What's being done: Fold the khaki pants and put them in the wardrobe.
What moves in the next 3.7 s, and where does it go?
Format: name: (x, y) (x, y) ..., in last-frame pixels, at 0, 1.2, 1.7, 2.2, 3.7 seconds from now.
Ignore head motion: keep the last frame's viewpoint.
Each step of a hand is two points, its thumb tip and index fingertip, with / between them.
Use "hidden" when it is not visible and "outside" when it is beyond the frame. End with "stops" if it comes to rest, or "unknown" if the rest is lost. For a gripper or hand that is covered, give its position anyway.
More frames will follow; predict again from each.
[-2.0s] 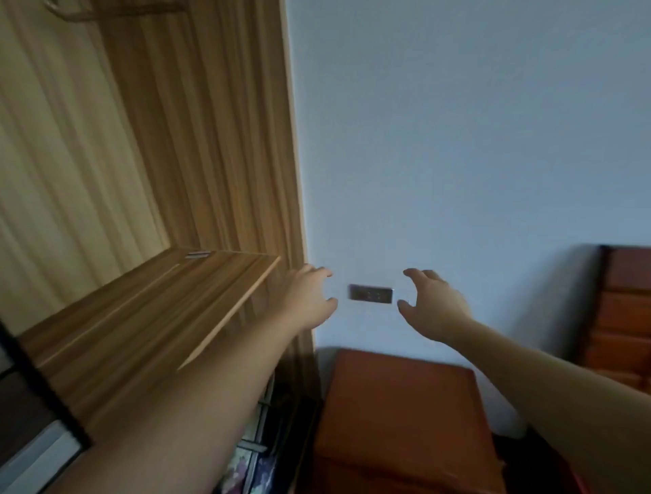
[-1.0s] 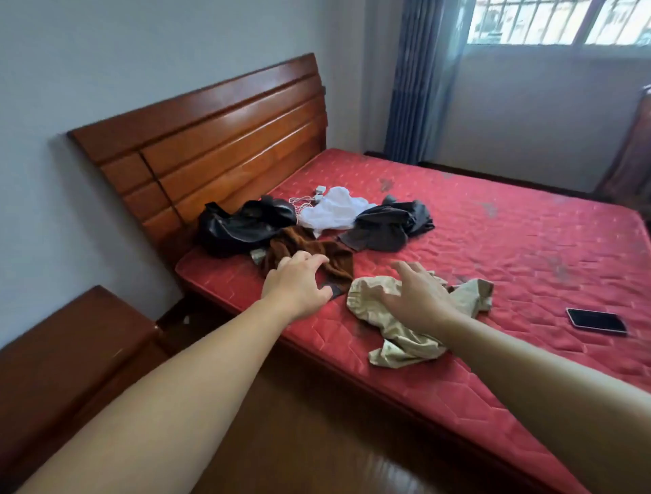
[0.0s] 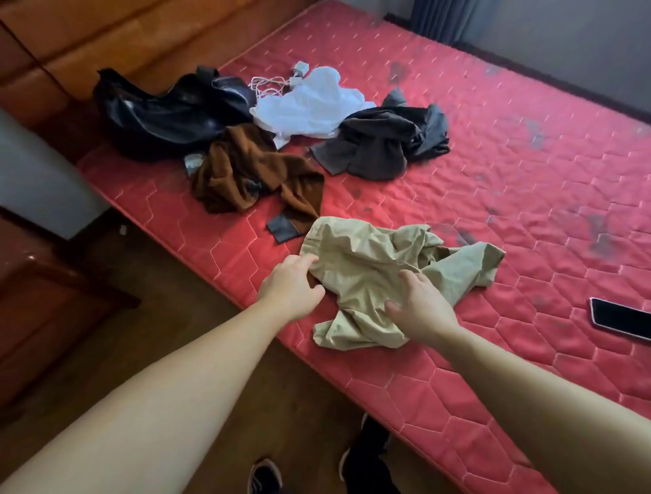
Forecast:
khaki pants: (376, 275) (406, 330) (404, 296) (419, 241) hidden
left hand: (321, 283)/(318, 254) (316, 259)/(311, 257) (348, 253)/(335, 252) (370, 249)/(368, 232) unknown
right hand: (388, 297)/(400, 271) (318, 244)/(313, 243) (375, 207)/(387, 206) (569, 114)/(573, 117) unknown

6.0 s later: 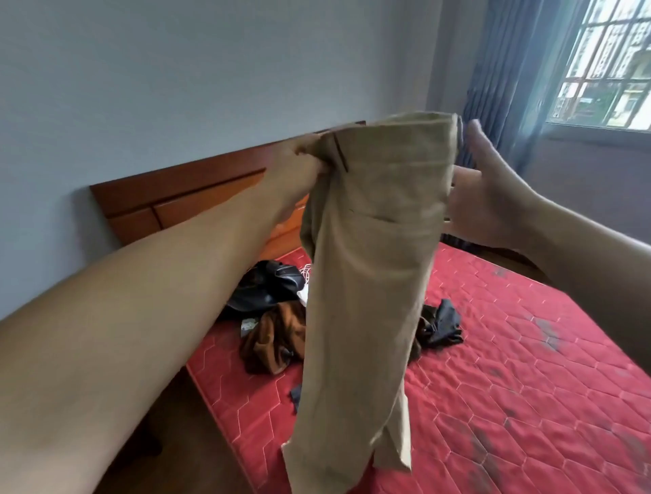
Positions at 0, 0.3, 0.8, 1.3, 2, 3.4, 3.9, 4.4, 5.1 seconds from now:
khaki pants: (364, 295) (335, 277) (308, 240) (185, 251) (95, 254) (129, 278) (70, 311) (21, 302) outside
left hand: (328, 176)/(338, 148) (291, 140)/(276, 94) (235, 108)/(236, 92) (68, 114)/(90, 104) (22, 212)/(32, 210) (87, 246)/(95, 238) (41, 274)/(46, 266) outside outside
right hand: (454, 136)/(403, 167) (374, 180)/(379, 166) (299, 91)/(320, 88) (148, 94)/(182, 86) (55, 129)/(72, 128) (138, 196)/(125, 226) (69, 223)/(64, 224) (47, 235)/(78, 223) outside/(26, 195)

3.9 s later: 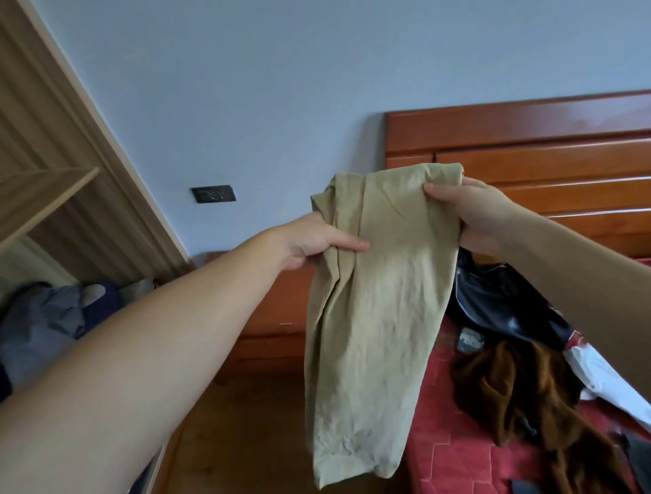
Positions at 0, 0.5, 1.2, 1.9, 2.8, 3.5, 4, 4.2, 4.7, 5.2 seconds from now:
khaki pants: (378, 316) (333, 272) (308, 261) (322, 267) (327, 251) (342, 252) (319, 254) (332, 260) (419, 334) outside
left hand: (368, 253)/(368, 236) (313, 202)/(320, 188) (267, 178)/(278, 170) (281, 150)/(299, 160) (299, 158)/(310, 165) (313, 178)/(305, 129) (290, 165)/(310, 137) (275, 164)/(297, 164) (366, 240)/(380, 236) outside
right hand: (420, 190)/(411, 187) (391, 199)/(412, 183) (352, 156)/(383, 130) (335, 168)/(330, 171) (370, 188)/(367, 179) (390, 151)/(418, 137) (396, 198)/(395, 180) (398, 176)/(406, 175) (499, 252)/(523, 261) outside

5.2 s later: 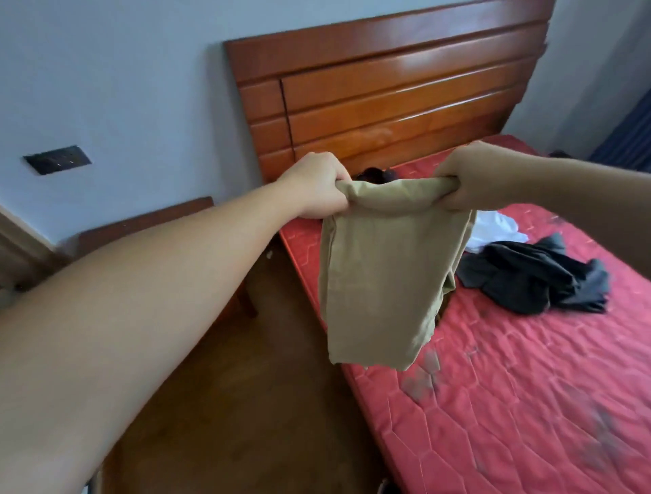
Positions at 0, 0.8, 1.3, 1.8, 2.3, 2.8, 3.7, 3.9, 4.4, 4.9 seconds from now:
khaki pants: (389, 267) (486, 274) (431, 443) (432, 395) (422, 380) (414, 374) (414, 378) (414, 376) (412, 383) (411, 328)
left hand: (343, 211)/(351, 211) (443, 282)/(449, 276) outside (407, 384)/(407, 372) (403, 392)/(399, 383) (388, 367)/(386, 363) (391, 361)/(390, 371) (386, 362)/(386, 369) (394, 371)/(402, 386) (390, 323)/(404, 327)
right hand: (447, 202)/(456, 204) (545, 295)/(536, 286) outside (461, 395)/(453, 389) (437, 366)/(435, 366) (429, 370)/(427, 376) (429, 376)/(430, 378) (431, 376)/(430, 380) (424, 376)/(417, 395) (426, 320)/(416, 332)

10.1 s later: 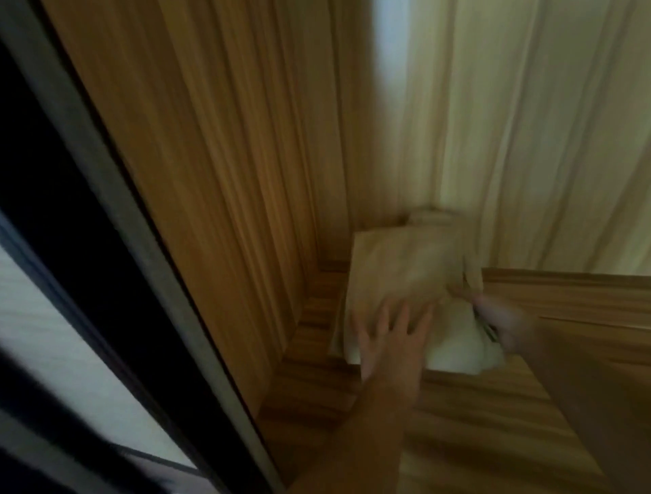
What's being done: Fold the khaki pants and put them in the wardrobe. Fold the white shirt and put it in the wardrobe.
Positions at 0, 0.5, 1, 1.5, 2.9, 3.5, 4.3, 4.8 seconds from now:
khaki pants: (415, 287) (398, 304) (360, 289) (357, 280) (388, 325) hidden hidden hidden
left hand: (413, 348)/(428, 298) (415, 363)/(397, 309) (401, 345)/(377, 296) (402, 341)/(386, 304) outside unknown
right hand: (446, 287)/(439, 303) (419, 307)/(441, 290) (385, 296)/(400, 278) (388, 308)/(381, 290) unknown

